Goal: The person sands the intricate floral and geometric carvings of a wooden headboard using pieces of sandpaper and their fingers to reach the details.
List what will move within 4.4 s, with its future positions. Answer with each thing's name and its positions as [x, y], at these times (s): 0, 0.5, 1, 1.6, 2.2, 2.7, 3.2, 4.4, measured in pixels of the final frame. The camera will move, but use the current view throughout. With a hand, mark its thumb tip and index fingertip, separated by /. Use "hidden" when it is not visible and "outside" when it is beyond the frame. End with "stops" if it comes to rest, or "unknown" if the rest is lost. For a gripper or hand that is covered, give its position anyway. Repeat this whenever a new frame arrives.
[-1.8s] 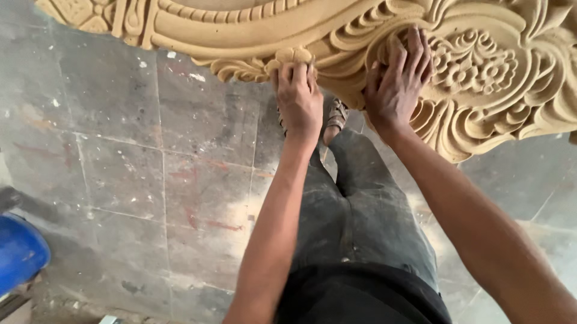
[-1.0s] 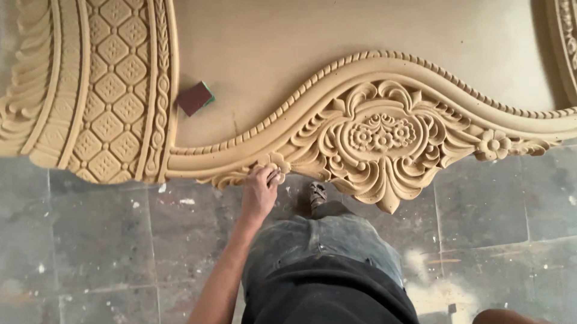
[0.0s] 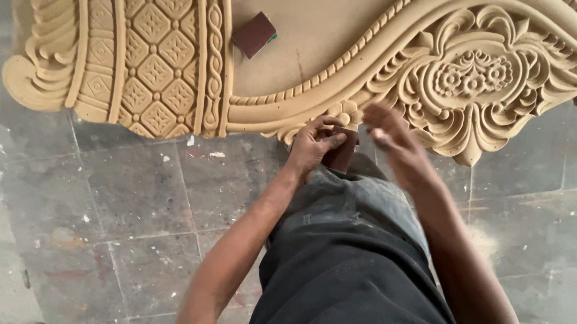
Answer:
folded maroon sandpaper with green backing: [340, 149] [338, 148] [362, 112] [364, 120] [346, 110] [355, 121] [348, 107] [333, 132]
left hand: [342, 137]/[341, 126] [342, 140]/[346, 128] [320, 118]/[325, 97] [319, 112]/[326, 96] [326, 114]/[327, 96] [325, 118]/[327, 96] [327, 115]/[327, 96] [332, 123]/[327, 115]
right hand: [371, 131]/[361, 104] [364, 130]/[345, 136] [352, 116]/[367, 108] [355, 117]/[362, 114] [338, 110]/[347, 104] [347, 120]/[355, 118] [341, 109]/[348, 108] [346, 133]/[354, 120]

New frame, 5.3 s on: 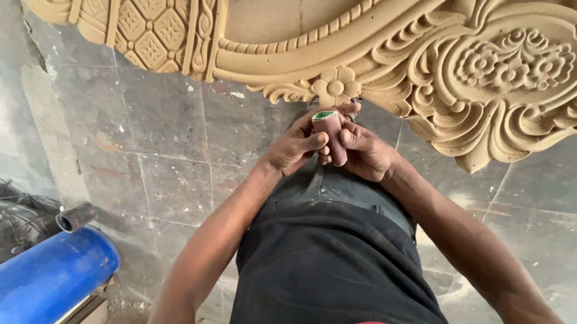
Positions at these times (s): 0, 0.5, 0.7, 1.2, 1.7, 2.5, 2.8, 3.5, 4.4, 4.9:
folded maroon sandpaper with green backing: [331, 137] [286, 77] [294, 73] [301, 76] [291, 69] hidden hidden [313, 75] [312, 80] [317, 117]
left hand: [323, 136]/[345, 109] [312, 78]/[301, 68] [304, 80]/[292, 50] [308, 81]/[305, 62] [304, 78]/[299, 63] [312, 77]/[314, 68] [316, 75]/[317, 68] [318, 76]/[314, 69] [313, 86]/[311, 76] [316, 96]/[333, 85]
right hand: [348, 132]/[322, 127] [350, 77]/[338, 73] [378, 48]/[383, 34] [381, 52]/[394, 24] [381, 56]/[394, 34] [381, 62]/[392, 45] [384, 56]/[388, 55] [386, 59]/[390, 53] [395, 59]/[398, 56] [337, 109]/[326, 99]

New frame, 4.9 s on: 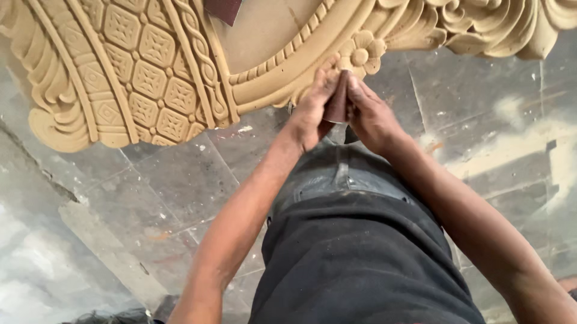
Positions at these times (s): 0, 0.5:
folded maroon sandpaper with green backing: [337, 99] [384, 85]
left hand: [329, 79]/[335, 61] [346, 48]/[351, 26]
right hand: [354, 81]/[337, 78] [379, 77]/[381, 85]

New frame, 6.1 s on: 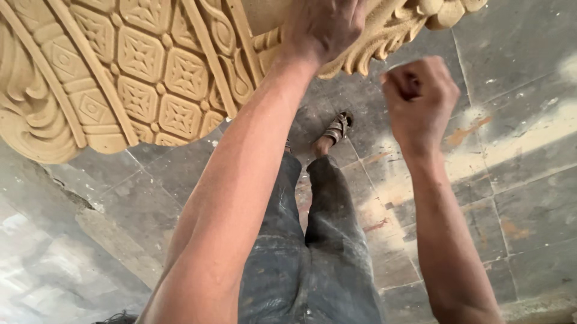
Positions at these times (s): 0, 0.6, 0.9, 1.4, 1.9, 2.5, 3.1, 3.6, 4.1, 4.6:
folded maroon sandpaper with green backing: [408, 85] [371, 74] [371, 70] [348, 90] [350, 95] [382, 86] [378, 94] [354, 81] [337, 104] [378, 59]
right hand: [387, 66]/[399, 75] [367, 56]/[370, 71] [368, 59]/[369, 71] [356, 67]/[357, 84] [351, 81]/[355, 91] [372, 84]/[378, 95] [361, 81]/[365, 99] [348, 65]/[350, 85] [337, 81]/[341, 98] [371, 48]/[375, 61]

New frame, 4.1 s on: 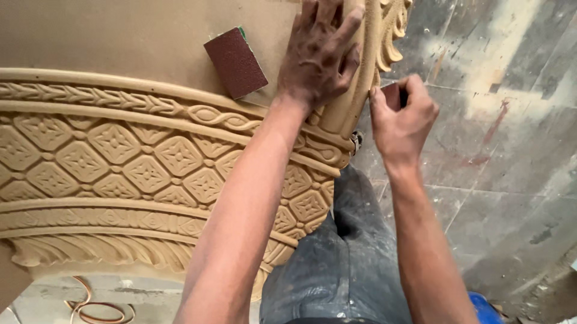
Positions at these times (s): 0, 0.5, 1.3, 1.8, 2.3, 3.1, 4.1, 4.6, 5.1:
folded maroon sandpaper with green backing: [392, 96] [404, 29] [426, 5] [392, 87] [397, 89] [391, 153] [397, 154] [537, 140] outside
left hand: [353, 43]/[358, 8] [354, 56]/[358, 17] [352, 55]/[360, 15] [356, 51]/[359, 14] [338, 56]/[339, 23] [340, 50]/[344, 18] [399, 175]/[397, 129] [532, 178]/[553, 106] outside
right hand: [378, 79]/[393, 90] [390, 26]/[402, 34] outside/[418, 3] [378, 68]/[389, 77] [379, 84]/[389, 95] [381, 131]/[385, 140] [401, 160]/[391, 129] [517, 157]/[499, 121] outside

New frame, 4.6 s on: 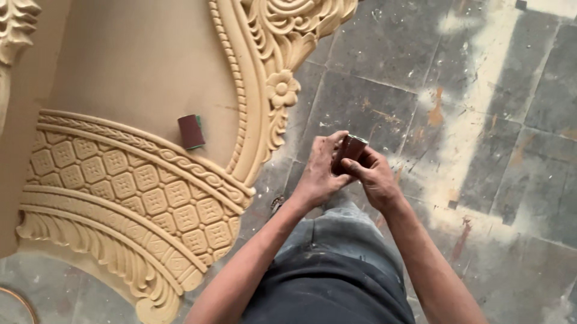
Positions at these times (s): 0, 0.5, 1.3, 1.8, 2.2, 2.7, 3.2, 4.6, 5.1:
folded maroon sandpaper with green backing: [351, 153] [393, 138] [397, 38] outside outside outside outside hidden outside
left hand: [352, 175]/[343, 131] [395, 137]/[390, 124] [401, 21]/outside outside outside outside outside outside outside
right hand: [343, 163]/[340, 147] [399, 147]/[389, 129] [391, 70]/[411, 19] outside outside outside outside outside outside

